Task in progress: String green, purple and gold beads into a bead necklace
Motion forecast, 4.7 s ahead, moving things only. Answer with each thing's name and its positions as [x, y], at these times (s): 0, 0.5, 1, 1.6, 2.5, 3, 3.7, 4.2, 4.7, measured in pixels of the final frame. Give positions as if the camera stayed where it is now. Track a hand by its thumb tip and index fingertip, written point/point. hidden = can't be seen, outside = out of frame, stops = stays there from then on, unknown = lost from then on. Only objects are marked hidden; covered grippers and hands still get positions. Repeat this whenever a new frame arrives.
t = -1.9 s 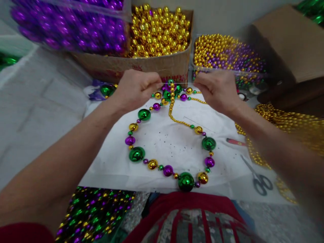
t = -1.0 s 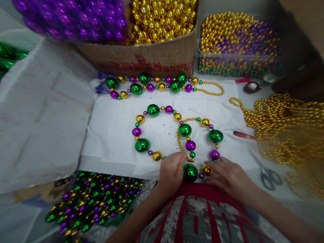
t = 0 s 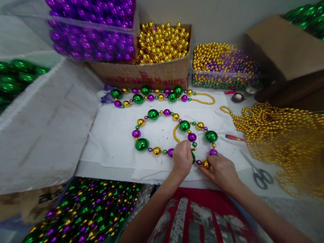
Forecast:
green, purple and gold bead necklace: [176, 137] [179, 144] [181, 145] [180, 139] [181, 138] [179, 140] [165, 123] [134, 124] hidden
left hand: [188, 144]/[191, 146] [193, 160]/[196, 162] [190, 158]/[190, 164] [177, 127]/[175, 134] [188, 137]/[182, 147] [185, 134]/[182, 143] unknown
right hand: [200, 165]/[208, 166] [222, 160]/[218, 161] [231, 151]/[223, 142] [214, 150]/[215, 159] [216, 139]/[220, 146] [212, 133]/[216, 141] outside unknown

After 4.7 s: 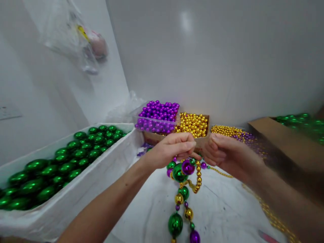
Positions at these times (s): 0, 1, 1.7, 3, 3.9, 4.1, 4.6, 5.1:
green, purple and gold bead necklace: [185, 196] [203, 226] [203, 232] [214, 217] [212, 220] [213, 219] [215, 218] [226, 216]
left hand: [197, 145]/[189, 153] [233, 188]/[223, 192] [241, 225]/[231, 227] [219, 200]/[219, 209] [205, 198]/[201, 203] [204, 199]/[201, 204] [211, 200]/[206, 210] [240, 177]/[233, 185]
right hand: [212, 138]/[222, 152] [242, 190]/[249, 206] [234, 199]/[241, 213] [221, 176]/[224, 188] [231, 204]/[236, 222] [229, 208]/[235, 226] [234, 212]/[239, 228] [248, 170]/[260, 183]

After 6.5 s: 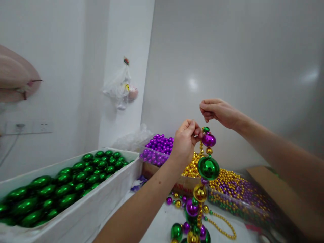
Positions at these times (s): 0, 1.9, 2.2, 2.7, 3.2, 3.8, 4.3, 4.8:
green, purple and gold bead necklace: [199, 192] [196, 227] outside outside outside outside outside outside
left hand: [196, 121]/[196, 128] [214, 141]/[220, 149] [216, 206]/[213, 214] [213, 215]/[211, 219] outside outside outside outside
right hand: [199, 107]/[205, 113] [227, 129]/[220, 137] [226, 200]/[232, 213] outside outside outside outside outside

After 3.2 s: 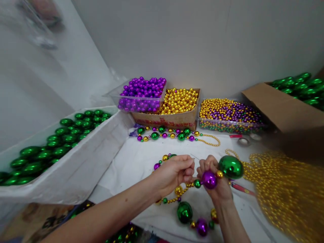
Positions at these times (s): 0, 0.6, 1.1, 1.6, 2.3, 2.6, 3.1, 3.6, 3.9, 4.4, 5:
green, purple and gold bead necklace: [195, 191] [202, 186] [193, 179] [186, 182] [187, 196] [189, 195] [190, 194] [188, 195] [189, 195] [190, 193] [192, 196]
left hand: [198, 162]/[191, 169] [203, 182]/[199, 182] [194, 168]/[192, 174] [178, 171]/[180, 176] [195, 170]/[195, 175] [201, 172]/[201, 179] [199, 170]/[200, 175] [185, 167]/[184, 167] [190, 169]/[190, 169] [202, 168]/[200, 172] [201, 169]/[201, 172]
right hand: [209, 162]/[210, 172] [213, 173]/[210, 182] [201, 221]/[196, 212] [206, 178]/[200, 175] [203, 191]/[203, 194] [203, 168]/[202, 177] [209, 167]/[210, 169] [202, 165]/[204, 171] [203, 164]/[204, 171] [205, 159]/[203, 160] [202, 175]/[203, 177]

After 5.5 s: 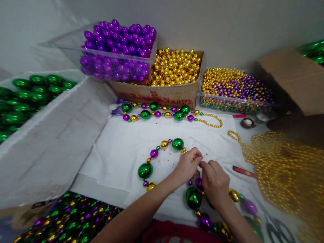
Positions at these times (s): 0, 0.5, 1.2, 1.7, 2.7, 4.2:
left hand: [203, 158]/[202, 160] [200, 166]/[204, 159] [207, 168]/[205, 172] [206, 157]/[209, 163] [200, 154]/[213, 153] [207, 156]/[207, 168]
right hand: [204, 167]/[199, 167] [201, 172]/[201, 176] [212, 171]/[212, 176] [212, 178]/[206, 172] [216, 183]/[213, 181] [215, 181]/[218, 186]

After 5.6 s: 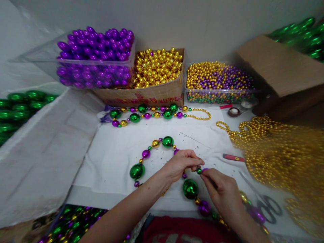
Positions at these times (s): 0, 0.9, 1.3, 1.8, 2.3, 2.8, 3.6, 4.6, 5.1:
green, purple and gold bead necklace: [190, 186] [189, 185] [191, 185] [188, 183] [183, 185] [182, 184] [183, 183] [187, 183] [187, 182]
left hand: [204, 163]/[198, 164] [196, 160]/[193, 162] [196, 154]/[194, 157] [187, 156]/[185, 158] [174, 153]/[172, 161] [178, 155]/[175, 164] [193, 155]/[191, 156] [197, 151]/[197, 157] [197, 151]/[198, 155]
right hand: [202, 178]/[201, 181] [197, 165]/[198, 167] [200, 159]/[198, 163] [209, 157]/[210, 158] [204, 153]/[209, 159] [204, 156]/[211, 163] [203, 162]/[207, 167] [203, 153]/[199, 142] [198, 156]/[197, 159]

